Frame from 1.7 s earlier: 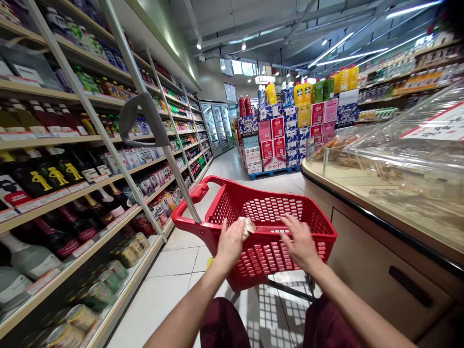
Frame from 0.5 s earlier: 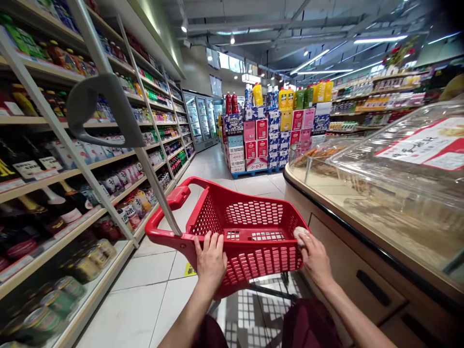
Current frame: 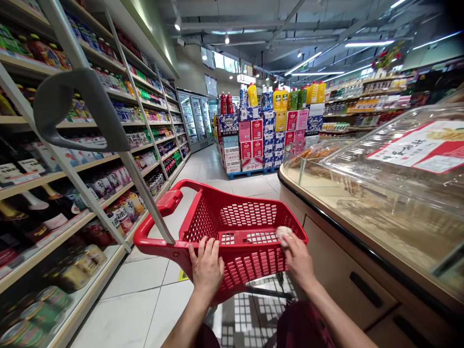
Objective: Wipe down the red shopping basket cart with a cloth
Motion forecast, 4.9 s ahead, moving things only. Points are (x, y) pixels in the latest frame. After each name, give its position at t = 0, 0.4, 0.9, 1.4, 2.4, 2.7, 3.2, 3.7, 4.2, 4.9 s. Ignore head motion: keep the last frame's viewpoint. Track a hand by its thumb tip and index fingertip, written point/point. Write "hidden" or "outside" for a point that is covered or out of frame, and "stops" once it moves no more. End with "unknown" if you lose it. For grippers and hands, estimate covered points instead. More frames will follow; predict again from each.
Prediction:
white cloth: (283, 235) (286, 233) (261, 235) (287, 232) (301, 233) (273, 236) (282, 232) (293, 231) (278, 234) (275, 235)
right hand: (289, 247)/(282, 235) (290, 244)/(284, 232) (277, 247)/(268, 237) (286, 243)/(279, 230) (303, 242)/(297, 231) (277, 242)/(272, 233) (296, 242)/(289, 230) (294, 240)/(286, 230) (290, 239)/(283, 229) (283, 247)/(274, 234)

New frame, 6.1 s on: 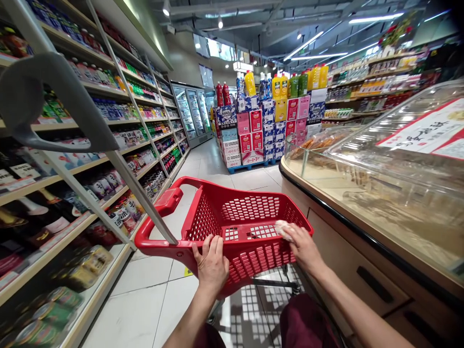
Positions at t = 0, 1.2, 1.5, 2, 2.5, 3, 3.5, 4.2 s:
white cloth: (283, 229) (301, 225) (295, 225) (284, 227) (258, 231) (293, 225) (257, 231) (263, 231)
left hand: (222, 254)/(225, 239) (224, 257)/(228, 238) (223, 257)/(227, 239) (224, 258)/(227, 238) (224, 258)/(228, 238) (224, 260)/(228, 239) (225, 258)/(228, 238) (230, 262)/(232, 238)
right hand: (294, 242)/(283, 230) (297, 240)/(289, 226) (296, 241)/(286, 227) (292, 243)/(281, 228) (279, 247)/(265, 234) (293, 242)/(284, 228) (273, 246)/(260, 233) (272, 245)/(260, 231)

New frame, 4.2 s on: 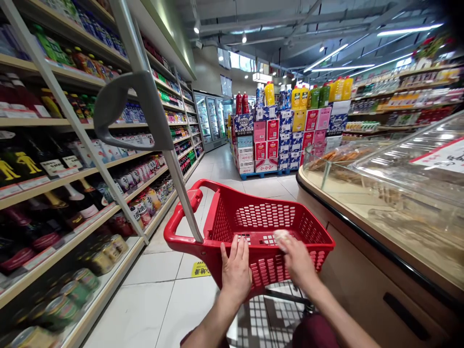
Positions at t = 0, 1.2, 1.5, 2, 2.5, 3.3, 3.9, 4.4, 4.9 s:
white cloth: (281, 237) (181, 218) (165, 168) (188, 225) (242, 235) (301, 241) (329, 241) (304, 245) (300, 244)
red shopping basket cart: (254, 235) (252, 241) (249, 246) (254, 244) (251, 235) (249, 234) stops
left hand: (247, 263)/(249, 241) (188, 264)/(198, 237) (184, 263)/(195, 239) (184, 259)/(194, 239) (234, 254)/(242, 237) (239, 253)/(244, 242) (258, 263)/(260, 242) stops
right hand: (290, 252)/(277, 237) (186, 225)/(176, 222) (177, 197)/(163, 185) (186, 231)/(177, 221) (251, 247)/(242, 239) (310, 251)/(303, 240) (320, 251)/(318, 240) (314, 247)/(313, 239) (308, 238)/(306, 238)

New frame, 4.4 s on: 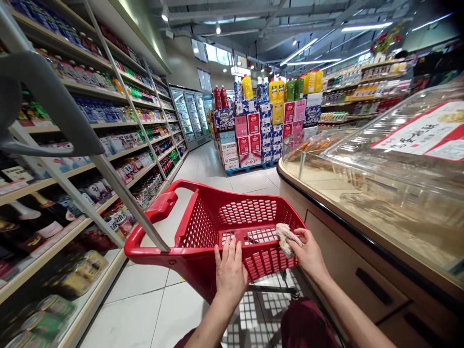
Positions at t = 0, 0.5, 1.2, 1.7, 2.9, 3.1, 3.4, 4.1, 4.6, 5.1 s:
white cloth: (285, 238) (281, 237) (296, 237) (305, 232) (284, 234) (275, 237) (302, 263) (271, 278) (235, 259) (210, 264)
right hand: (293, 239)/(293, 231) (288, 232)/(286, 231) (310, 250)/(299, 235) (302, 240)/(297, 232) (287, 252)/(281, 240) (283, 254)/(276, 243) (306, 270)/(301, 263) (276, 281)/(266, 274) (246, 281)/(237, 274) (220, 281)/(212, 277)

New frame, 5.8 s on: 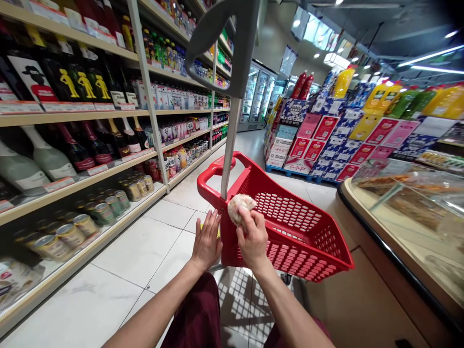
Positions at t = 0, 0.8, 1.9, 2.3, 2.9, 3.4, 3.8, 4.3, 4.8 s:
white cloth: (240, 208) (281, 227) (307, 236) (305, 235) (337, 248) (305, 234) (307, 235) (326, 242) (335, 245)
left hand: (216, 238)/(220, 216) (252, 231)/(260, 212) (277, 248)/(283, 227) stops
right hand: (244, 231)/(239, 214) (292, 240)/(285, 226) (324, 256)/(320, 240) (317, 254)/(312, 237) (334, 259)/(333, 243) (316, 253)/(311, 236) (319, 254)/(315, 237) (327, 255)/(324, 239) (332, 257)/(331, 241)

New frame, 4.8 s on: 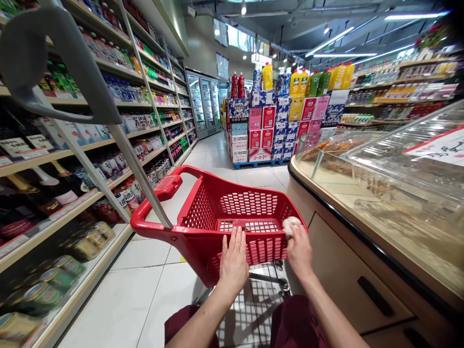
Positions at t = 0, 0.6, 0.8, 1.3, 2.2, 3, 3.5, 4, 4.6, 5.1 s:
white cloth: (291, 225) (286, 224) (263, 225) (254, 226) (274, 229) (293, 226) (268, 223) (266, 227) (278, 225) (259, 227)
left hand: (241, 256)/(243, 232) (239, 258)/(242, 233) (243, 258)/(245, 234) (232, 246)/(236, 227) (237, 252)/(237, 229) (236, 250)/(236, 228) (238, 248)/(237, 226) (239, 252)/(238, 228) stops
right hand: (291, 238)/(287, 223) (287, 235)/(281, 222) (274, 239)/(266, 226) (266, 237)/(255, 223) (282, 237)/(274, 225) (292, 231)/(285, 223) (278, 232)/(271, 220) (275, 234)/(268, 222) (283, 234)/(277, 223) (271, 238)/(263, 226)

